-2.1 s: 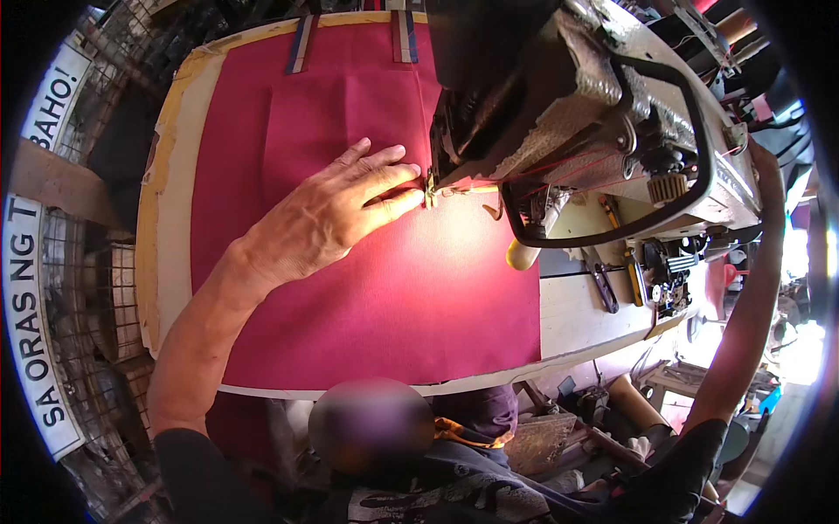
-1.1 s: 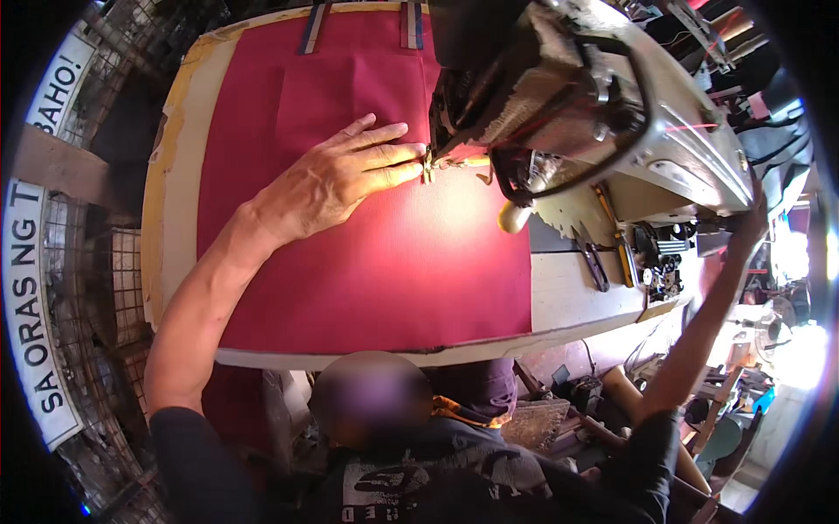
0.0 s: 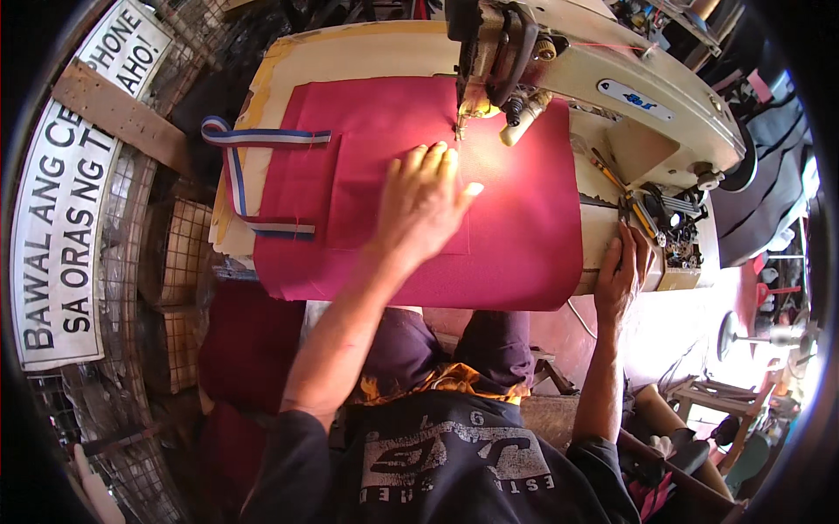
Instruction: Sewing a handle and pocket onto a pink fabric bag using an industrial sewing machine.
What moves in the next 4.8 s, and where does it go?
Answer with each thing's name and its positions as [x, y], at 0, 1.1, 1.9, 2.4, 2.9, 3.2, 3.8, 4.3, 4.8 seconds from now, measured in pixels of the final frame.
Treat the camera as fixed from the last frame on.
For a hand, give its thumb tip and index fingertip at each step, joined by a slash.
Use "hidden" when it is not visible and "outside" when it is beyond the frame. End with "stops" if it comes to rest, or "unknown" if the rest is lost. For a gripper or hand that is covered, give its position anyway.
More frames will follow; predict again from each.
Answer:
pink fabric bag panel with pocket and striped handle: [413, 183] [435, 192] [435, 190] [434, 196] [432, 201] [434, 203] [432, 193] [431, 190] [424, 192]
left hand: [475, 187]/[452, 150] [444, 246]/[459, 236] [370, 163]/[387, 150] [367, 162]/[381, 149] [364, 162]/[373, 143] [368, 166]/[373, 148] [385, 175]/[386, 164] [430, 242]/[449, 238] [442, 185]/[459, 169]
right hand: [619, 242]/[625, 223] [613, 238]/[623, 220] [446, 149]/[437, 140] [411, 155]/[406, 146] [396, 155]/[389, 144] [387, 156]/[382, 147] [453, 149]/[441, 138] [463, 249]/[456, 213] [462, 256]/[461, 229]

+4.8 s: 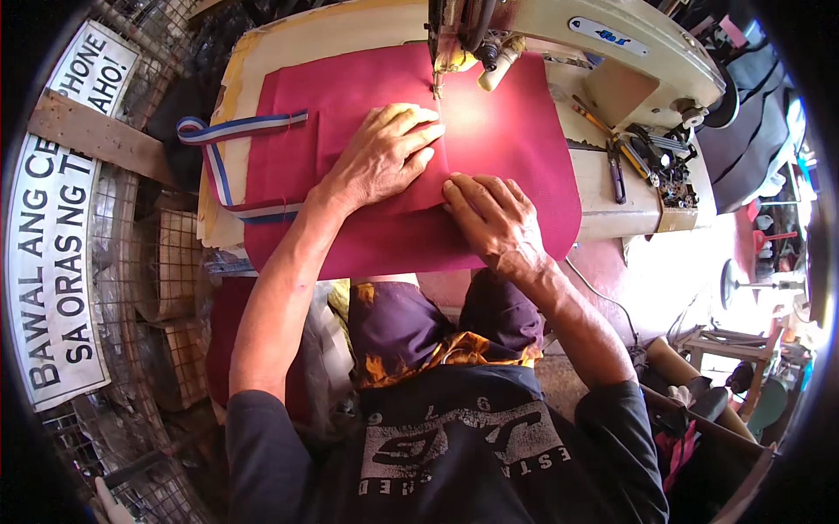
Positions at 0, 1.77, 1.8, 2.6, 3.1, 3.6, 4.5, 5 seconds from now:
pink fabric bag panel with pocket and striped handle: [409, 157] [388, 158] [391, 158] [406, 149] [412, 142] [410, 139] [377, 143] [389, 140]
left hand: [426, 148]/[441, 130] [420, 154]/[428, 122] [425, 160]/[438, 129] [444, 195]/[438, 138] [435, 186]/[442, 139] [431, 181]/[438, 134] [312, 96]/[320, 77] [285, 83]/[289, 70]
right hand: [456, 216]/[451, 188] [459, 233]/[456, 188] [457, 237]/[454, 190] [477, 262]/[467, 207] [466, 242]/[462, 181] [461, 233]/[458, 173] [474, 172]/[462, 152] [485, 167]/[471, 149]

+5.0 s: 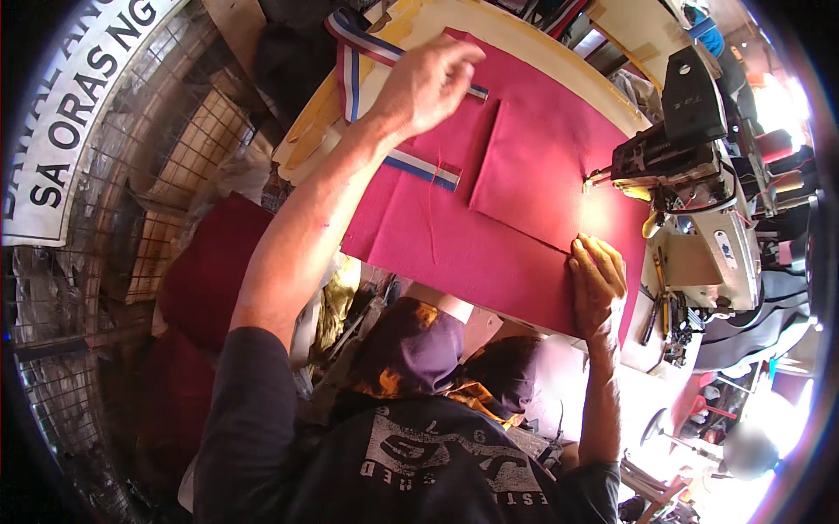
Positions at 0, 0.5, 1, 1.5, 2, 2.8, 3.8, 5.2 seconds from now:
pink fabric bag panel with pocket and striped handle: [514, 183] [526, 183] [535, 195] [537, 190] [520, 181] [544, 209] [551, 201] [547, 190]
left hand: [473, 67]/[479, 56] [488, 177]/[508, 124] [546, 226]/[559, 215] [535, 244]/[555, 226] [549, 251]/[554, 235] [528, 236]/[558, 237] [529, 234]/[558, 237] [536, 230]/[558, 229]
right hand: [577, 261]/[578, 242] [576, 259]/[580, 240] [568, 246]/[571, 238] [559, 259]/[568, 242] [571, 265]/[575, 242] [563, 281]/[576, 247] stops

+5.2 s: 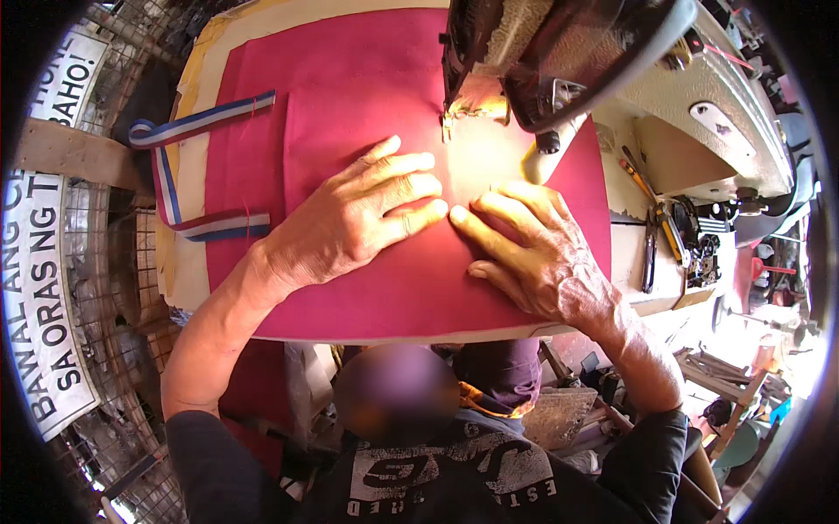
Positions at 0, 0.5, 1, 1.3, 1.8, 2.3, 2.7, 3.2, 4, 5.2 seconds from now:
pink fabric bag panel with pocket and striped handle: [400, 170] [395, 120] [405, 115] [395, 117] [398, 117] [398, 114] [395, 111] [363, 167] [397, 212] [399, 202]
black sewing machine handwheel: hidden hidden hidden hidden hidden hidden hidden [775, 183] [787, 210] [787, 210]
left hand: [409, 226]/[440, 209] [403, 162]/[437, 154] [412, 152]/[448, 141] [405, 151]/[438, 139] [405, 145]/[439, 135] [409, 146]/[440, 134] [410, 147]/[441, 137] [433, 169]/[439, 130] [419, 210]/[419, 160] [349, 229]/[407, 213]
right hand: [478, 272]/[464, 215] [491, 243]/[489, 174] unknown

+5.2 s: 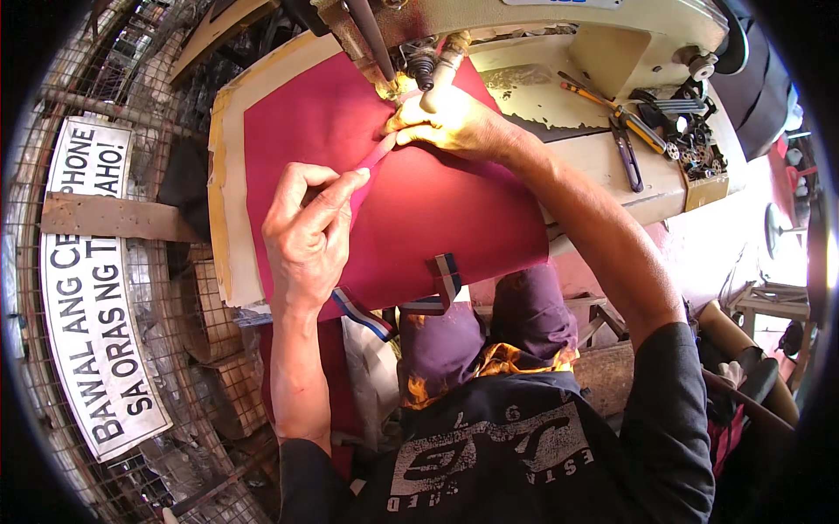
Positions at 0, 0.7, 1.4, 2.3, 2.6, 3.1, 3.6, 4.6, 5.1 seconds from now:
pink fabric bag panel with pocket and striped handle: [383, 177] [382, 182] [378, 184] [383, 187] [381, 188] [375, 196] [372, 194] [369, 192] [368, 188]
left hand: [344, 198]/[369, 169] [350, 193]/[355, 169] [356, 202]/[339, 180] [416, 224]/[416, 212] [431, 235]/[434, 225] [437, 237]/[435, 226] [432, 256]/[437, 227] [331, 158]/[342, 131] [418, 174]/[408, 131]
right hand: [402, 148]/[386, 133] [366, 174]/[357, 172] [360, 182]/[354, 179] [427, 149]/[414, 143] [474, 208]/[465, 190] [491, 199]/[484, 189] [466, 269]/[450, 226] [467, 264]/[446, 227] [465, 271]/[440, 231]

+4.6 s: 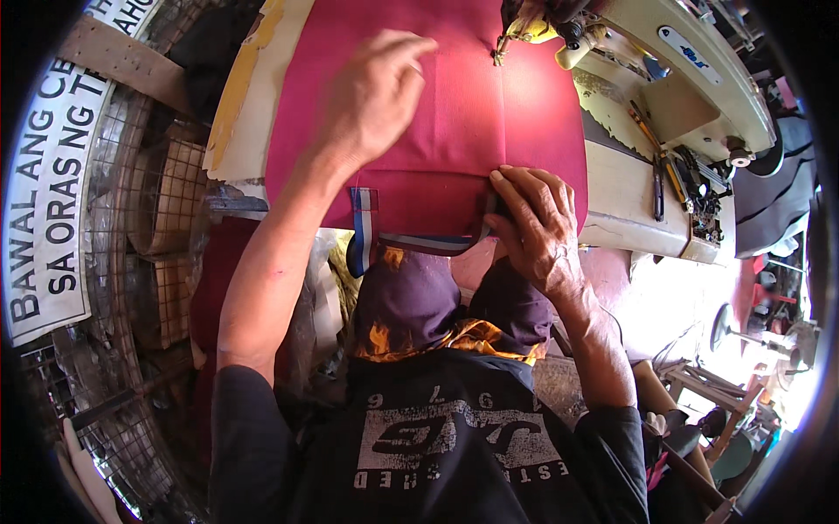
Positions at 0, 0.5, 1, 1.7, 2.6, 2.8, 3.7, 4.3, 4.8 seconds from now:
pink fabric bag panel with pocket and striped handle: [430, 111] [433, 107] [437, 100] [444, 94] [439, 77] [440, 68] [440, 52] [431, 47] [436, 44]
left hand: [412, 61]/[432, 43] [484, 118]/[493, 77] [484, 138]/[490, 84] [479, 133]/[490, 85] [471, 106]/[488, 80] [476, 92]/[485, 68] [469, 114]/[487, 88] [472, 103]/[483, 73] [481, 100]/[484, 67]
right hand: [494, 222]/[498, 176] [491, 228]/[492, 178] [499, 241]/[495, 190] [499, 227]/[501, 168] [500, 176]/[500, 121] [497, 161]/[496, 105] [505, 133]/[505, 96] [611, 153]/[619, 120] [693, 196]/[707, 179]

